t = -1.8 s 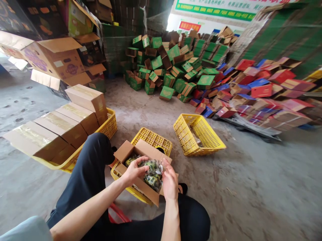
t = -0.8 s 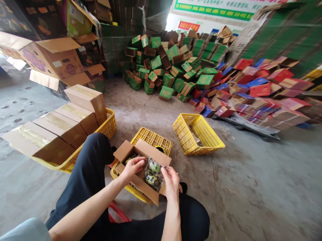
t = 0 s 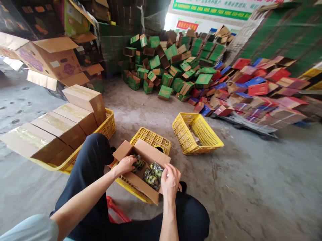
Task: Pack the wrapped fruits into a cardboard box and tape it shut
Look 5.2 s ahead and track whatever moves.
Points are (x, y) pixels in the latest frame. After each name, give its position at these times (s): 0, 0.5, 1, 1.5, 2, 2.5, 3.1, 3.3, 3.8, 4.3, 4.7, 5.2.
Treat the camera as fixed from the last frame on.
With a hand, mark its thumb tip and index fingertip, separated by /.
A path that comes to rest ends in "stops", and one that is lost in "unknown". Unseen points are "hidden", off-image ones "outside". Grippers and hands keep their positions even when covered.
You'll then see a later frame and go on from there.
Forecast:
green fruit in dotted plastic wrap: (157, 171) (150, 179) (150, 179) (150, 179) hidden hidden hidden hidden hidden hidden hidden hidden
green fruit in dotted plastic wrap: (137, 163) (144, 164) (151, 166) (149, 163) (150, 168) (147, 172) (144, 162) (147, 167) (149, 166) (150, 165) (149, 164) (150, 167)
left hand: (132, 167)/(138, 164) (141, 156)/(142, 159) (149, 165)/(149, 159) (145, 160)/(146, 159) (149, 164)/(149, 159) (147, 161)/(146, 164) (141, 155)/(140, 158) (145, 159)/(145, 159) (144, 158)/(145, 163) (142, 157)/(143, 158) (148, 161)/(150, 163) (147, 164)/(148, 166)
right hand: (166, 169)/(163, 164) (153, 167)/(153, 160) (152, 169)/(155, 161) (156, 167)/(155, 162) (155, 169)/(155, 169) (155, 169)/(156, 164) (152, 169)/(150, 165) (154, 168)/(154, 169) (157, 166)/(157, 168) unknown

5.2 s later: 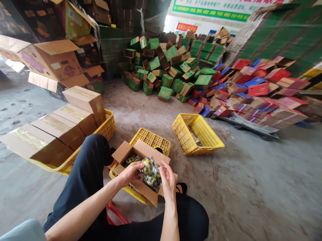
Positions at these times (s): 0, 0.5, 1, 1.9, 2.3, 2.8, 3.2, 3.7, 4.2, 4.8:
left hand: (146, 164)/(147, 167) (147, 167)/(151, 167) (146, 163)/(150, 167) (143, 162)/(144, 160) (148, 172)/(151, 166) (149, 173)/(150, 165) (146, 166)/(145, 172) (145, 165)/(145, 161) (145, 164)/(144, 158) (145, 167)/(143, 152)
right hand: (160, 167)/(159, 162) (156, 168)/(155, 166) (157, 167)/(156, 166) (147, 173)/(144, 171) (155, 167)/(155, 162) (160, 167)/(160, 166) (157, 168)/(154, 162) (157, 168)/(157, 166) (152, 172)/(152, 170) (154, 169)/(157, 160)

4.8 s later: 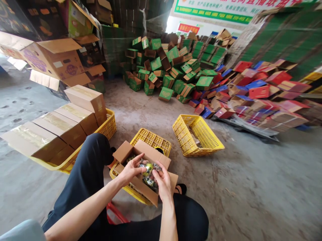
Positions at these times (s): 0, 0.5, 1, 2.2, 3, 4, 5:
green fruit in dotted plastic wrap: (148, 169) (159, 168) (155, 172) (155, 171) (154, 176) (154, 176) hidden
green fruit in dotted plastic wrap: hidden (138, 164) (138, 165) (144, 161) (145, 163) (149, 167) (151, 164)
left hand: (146, 167)/(144, 152) (137, 161)/(138, 154) (138, 162)/(141, 157) (138, 153)/(136, 155) (139, 154)/(137, 157) (143, 157)/(145, 162) (148, 168)/(148, 155)
right hand: (155, 169)/(157, 161) (165, 170)/(166, 169) (162, 175)/(158, 171) (162, 172)/(159, 170) (168, 172)/(166, 167) (159, 170)/(156, 166) (157, 170)/(158, 164)

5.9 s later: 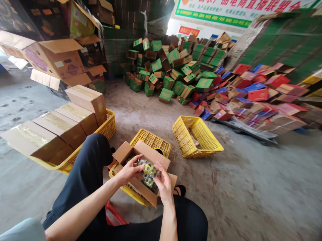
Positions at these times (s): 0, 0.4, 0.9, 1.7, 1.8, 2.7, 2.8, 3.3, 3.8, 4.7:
green fruit in dotted plastic wrap: (148, 171) (148, 168) (150, 168) (147, 165) (147, 166) (146, 169) (146, 169) (147, 166) (153, 165) (148, 172)
left hand: (145, 166)/(143, 155) (146, 167)/(142, 149) (145, 167)/(143, 161) (144, 164)/(144, 161) (145, 166)/(145, 161) (146, 163)/(143, 163) (146, 164)/(143, 163) (145, 165)/(146, 158) (145, 166)/(143, 158) (146, 167)/(149, 166)
right hand: (154, 174)/(156, 166) (158, 170)/(155, 165) (157, 171)/(157, 167) (157, 171)/(158, 162) (155, 171)/(157, 162) (151, 174)/(151, 177) (151, 174)/(151, 178) (161, 170)/(161, 162) (155, 171)/(158, 165) (160, 169)/(159, 161)

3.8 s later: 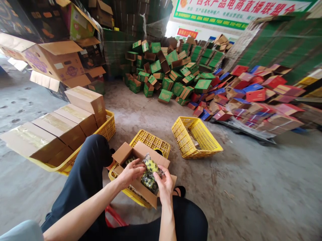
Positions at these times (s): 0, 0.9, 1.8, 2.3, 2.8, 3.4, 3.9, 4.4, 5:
green fruit in dotted plastic wrap: (152, 166) (147, 173) (150, 170) (155, 170) (149, 170) (158, 172) hidden hidden hidden
green fruit in dotted plastic wrap: hidden hidden hidden hidden (135, 167) (140, 163) (149, 165) stops
left hand: (145, 167)/(142, 158) (146, 167)/(149, 166) (145, 167)/(145, 162) unknown
right hand: (155, 172)/(158, 165) (160, 170)/(159, 162) (158, 171)/(158, 166) (164, 169)/(164, 168) (154, 167)/(155, 160) (147, 171)/(144, 168) (155, 169)/(152, 167) (156, 169)/(153, 167) (159, 168)/(157, 166)

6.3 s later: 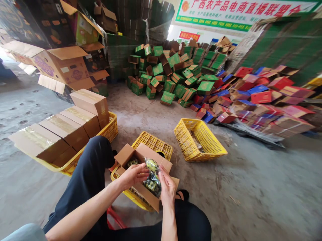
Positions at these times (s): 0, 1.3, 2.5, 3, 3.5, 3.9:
green fruit in dotted plastic wrap: (152, 167) (152, 176) (152, 172) stops
left hand: (146, 163)/(147, 166) (154, 183)/(157, 172) (147, 169)/(148, 166) (149, 171)/(150, 165) (149, 167)/(151, 169) (149, 165)/(152, 168)
right hand: (160, 172)/(159, 167) (160, 173)/(160, 173) (167, 173)/(161, 169) (161, 172)/(160, 169) (162, 172)/(162, 170) (163, 172)/(163, 170)

